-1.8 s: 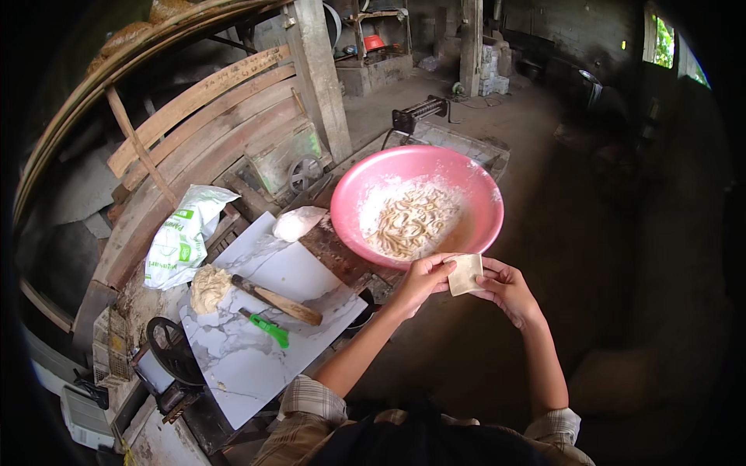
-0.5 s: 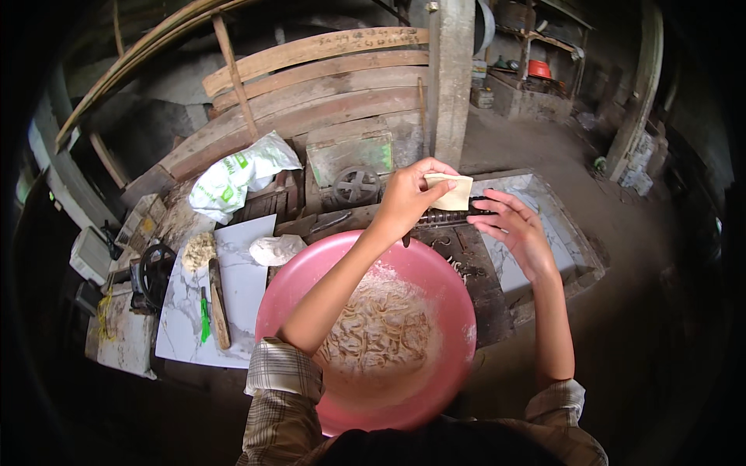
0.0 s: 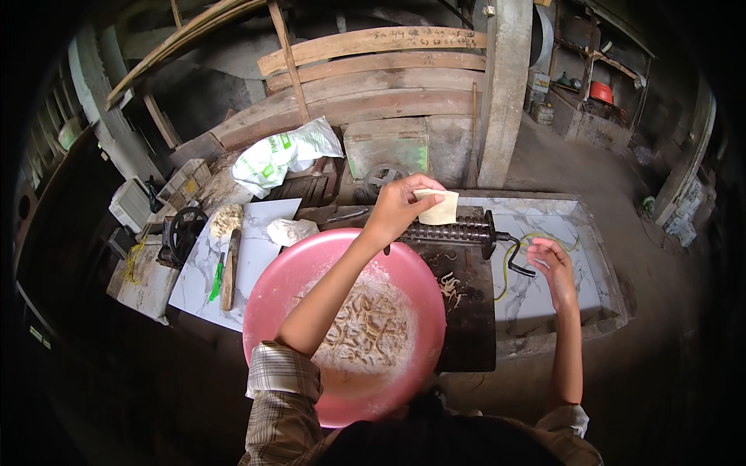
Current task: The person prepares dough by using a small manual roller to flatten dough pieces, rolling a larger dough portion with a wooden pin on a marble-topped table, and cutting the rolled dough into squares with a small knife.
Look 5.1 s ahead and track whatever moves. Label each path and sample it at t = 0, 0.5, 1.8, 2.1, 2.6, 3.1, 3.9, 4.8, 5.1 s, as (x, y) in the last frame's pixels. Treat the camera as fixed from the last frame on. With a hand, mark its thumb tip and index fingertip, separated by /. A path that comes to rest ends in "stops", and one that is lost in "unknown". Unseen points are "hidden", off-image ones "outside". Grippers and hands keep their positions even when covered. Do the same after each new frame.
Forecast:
bunch of cut dough strips: hidden hidden hidden hidden hidden hidden (417, 265) (348, 303) (357, 296)
metal crank handle of noodle cutter: (514, 261) (513, 264) (516, 220) (509, 258) (534, 267) (533, 201) (521, 283) stops
left hand: (438, 200)/(438, 193) (443, 201)/(443, 196) (409, 231)/(432, 223) (403, 231)/(424, 222) (406, 224)/(419, 214) (413, 226)/(426, 217) (405, 251)/(415, 253) (336, 310)/(344, 298) (338, 307)/(344, 300)
right hand: (545, 244)/(536, 239) (511, 282)/(518, 278) (519, 197)/(519, 196) (508, 273)/(511, 272) (543, 281)/(555, 286) (550, 166)/(553, 172) (531, 311)/(535, 307) (355, 304)/(356, 298) (369, 293)/(376, 287)

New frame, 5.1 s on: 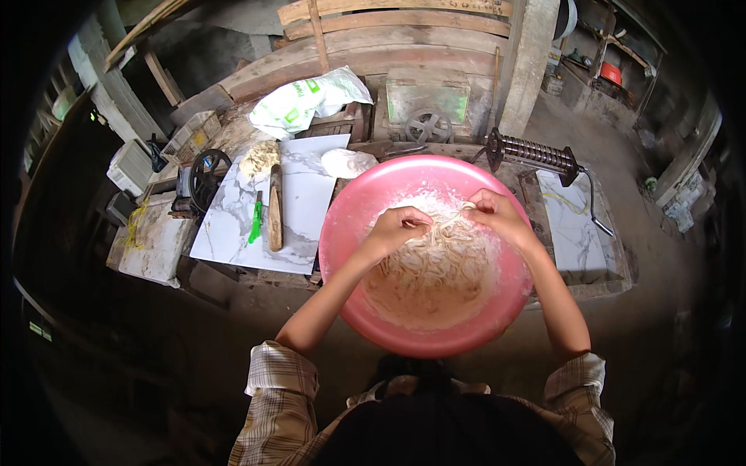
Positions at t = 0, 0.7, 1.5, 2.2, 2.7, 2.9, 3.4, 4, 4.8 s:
bunch of cut dough strips: (448, 219) (424, 240) (434, 252) (428, 253) (414, 252) (410, 265) (415, 248) hidden hidden
left hand: (428, 231)/(430, 225) (434, 230)/(426, 227) (423, 265)/(427, 229) (415, 266)/(418, 240) (411, 254)/(414, 229) (407, 258)/(416, 224) (405, 260)/(416, 238) (369, 273)/(378, 266) (300, 428)/(301, 429)
right hand: (463, 214)/(465, 210) (431, 241)/(426, 231) (446, 260)/(441, 254) (443, 256)/(437, 247) (426, 265)/(426, 253) (415, 267)/(415, 251) (432, 258)/(432, 251) (407, 292)/(406, 290) (422, 366)/(426, 367)

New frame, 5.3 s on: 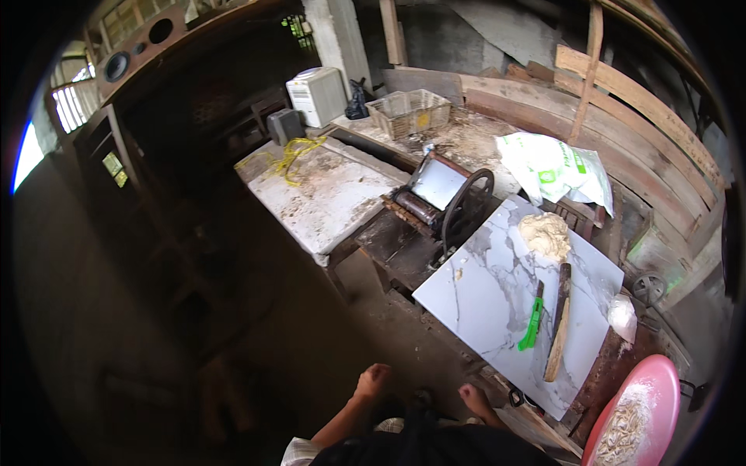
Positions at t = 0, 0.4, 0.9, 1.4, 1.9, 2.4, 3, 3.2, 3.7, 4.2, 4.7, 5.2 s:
small piece of dough: hidden hidden hidden hidden hidden hidden hidden (578, 247) (579, 255) (534, 265) (512, 293) (536, 318)
left hand: (387, 371)/(388, 369) (436, 273)/(442, 277) (530, 230)/(532, 231) (560, 226)/(558, 218) (564, 220)/(557, 222) (564, 214)/(556, 217) (562, 211)/(557, 214) (567, 227)/(566, 224) (558, 231)/(555, 221) (535, 240)/(544, 247) (533, 273)/(531, 282) (553, 289)/(561, 305)
right hand: (458, 391)/(460, 391) (462, 330)/(455, 330) (565, 253)/(564, 254) (550, 228)/(556, 228) (552, 232)/(560, 226) (564, 231)/(567, 235) (563, 233)/(566, 232) (580, 238)/(580, 236) (592, 242)/(580, 247) (544, 259)/(538, 251) (544, 305)/(558, 291) (557, 294)/(563, 283)

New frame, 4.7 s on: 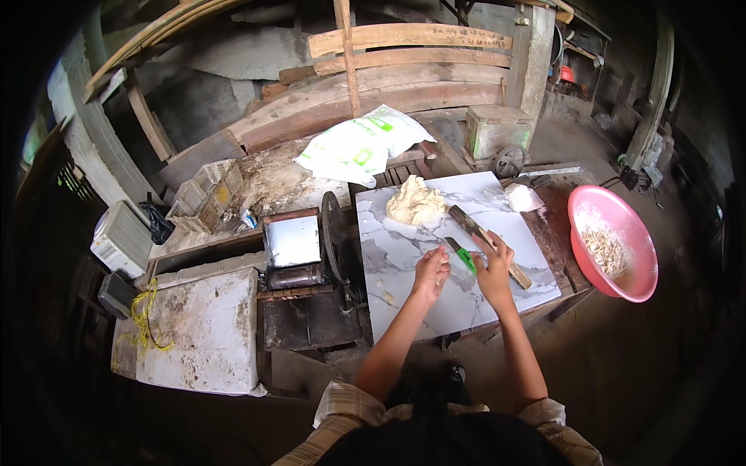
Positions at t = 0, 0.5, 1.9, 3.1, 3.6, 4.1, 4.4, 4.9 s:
small piece of dough: (439, 273) (479, 267) hidden hidden hidden (434, 279) (437, 274) (435, 284)
left hand: (440, 244)/(444, 251) (464, 239)/(479, 242) (444, 235)/(447, 229) (426, 235)/(442, 232) (410, 240)/(424, 229) (404, 255)/(419, 255) (390, 268)/(397, 261) (412, 274)/(416, 263)
right hand: (475, 256)/(475, 237) (477, 240)/(470, 229) (457, 231)/(449, 215) (447, 246)/(437, 233) (434, 254)/(427, 237) (434, 282)/(430, 265) (436, 276)/(433, 266) (431, 285)/(433, 260)

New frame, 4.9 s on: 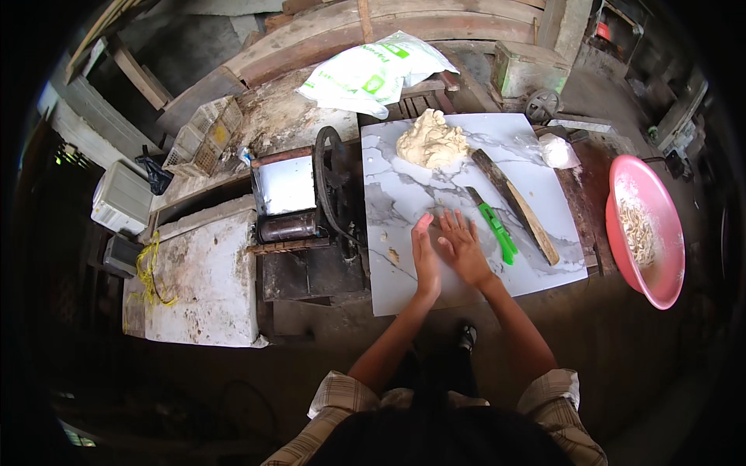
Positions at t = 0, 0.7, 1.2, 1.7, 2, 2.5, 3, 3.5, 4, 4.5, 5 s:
small piece of dough: (446, 246) (454, 239) (454, 239) (454, 224) (449, 241) (448, 249) (448, 256) (444, 242) (444, 231) (444, 230) (447, 254)
green utility knife: (494, 226) (526, 211) (550, 202) (554, 208) stops
wooden rolling pin: (516, 206) (516, 206) (516, 206) (506, 197) (504, 199) (490, 235) (486, 239) (479, 232) (476, 218) (476, 216) (481, 239)
left hand: (420, 231)/(425, 216) (515, 220)/(506, 203) (537, 206)/(537, 191) (451, 221)/(440, 206) (454, 251)/(446, 228) (441, 202)/(426, 187) (435, 246)/(416, 228) (429, 220)/(408, 197) (421, 185)/(398, 167) (426, 190)/(404, 169) (435, 238)/(425, 217)
right hand: (441, 243)/(446, 214) (510, 231)/(524, 215) (546, 212)/(553, 202) (484, 201)/(491, 181) (475, 197)/(484, 190) (447, 238)/(459, 228) (453, 246)/(456, 226) (449, 224)/(457, 205) (443, 190)/(460, 168) (446, 193)/(464, 169) (449, 246)/(469, 212)

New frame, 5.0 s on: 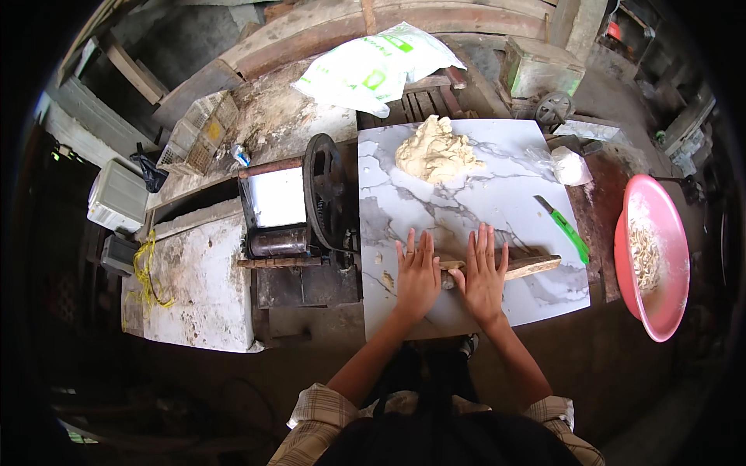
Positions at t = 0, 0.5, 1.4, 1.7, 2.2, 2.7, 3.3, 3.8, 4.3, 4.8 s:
small piece of dough: (448, 278) (459, 265) (457, 262) (456, 261) (454, 262) (455, 262) (454, 260) (456, 259) (449, 266) (450, 262)
wooden rolling pin: (485, 267) (488, 272) (525, 259) (509, 259) (492, 261) (490, 270) (491, 274) (487, 273) (484, 257) (489, 273)
left hand: (437, 257)/(427, 233) (453, 265)/(456, 255) (467, 279)/(461, 245) (469, 296)/(466, 263) (440, 211)/(417, 185) (434, 247)/(418, 219) (435, 254)/(420, 226) (428, 266)/(424, 239) (431, 217)/(407, 187) (427, 257)/(407, 221)
right hand: (451, 266)/(475, 231) (473, 288)/(473, 264) (513, 267)/(527, 245) (493, 267)/(501, 243) (469, 236)/(488, 215) (470, 261)/(478, 238) (464, 266)/(479, 236) (475, 285)/(473, 262) (464, 214)/(484, 199) (459, 254)/(475, 234)

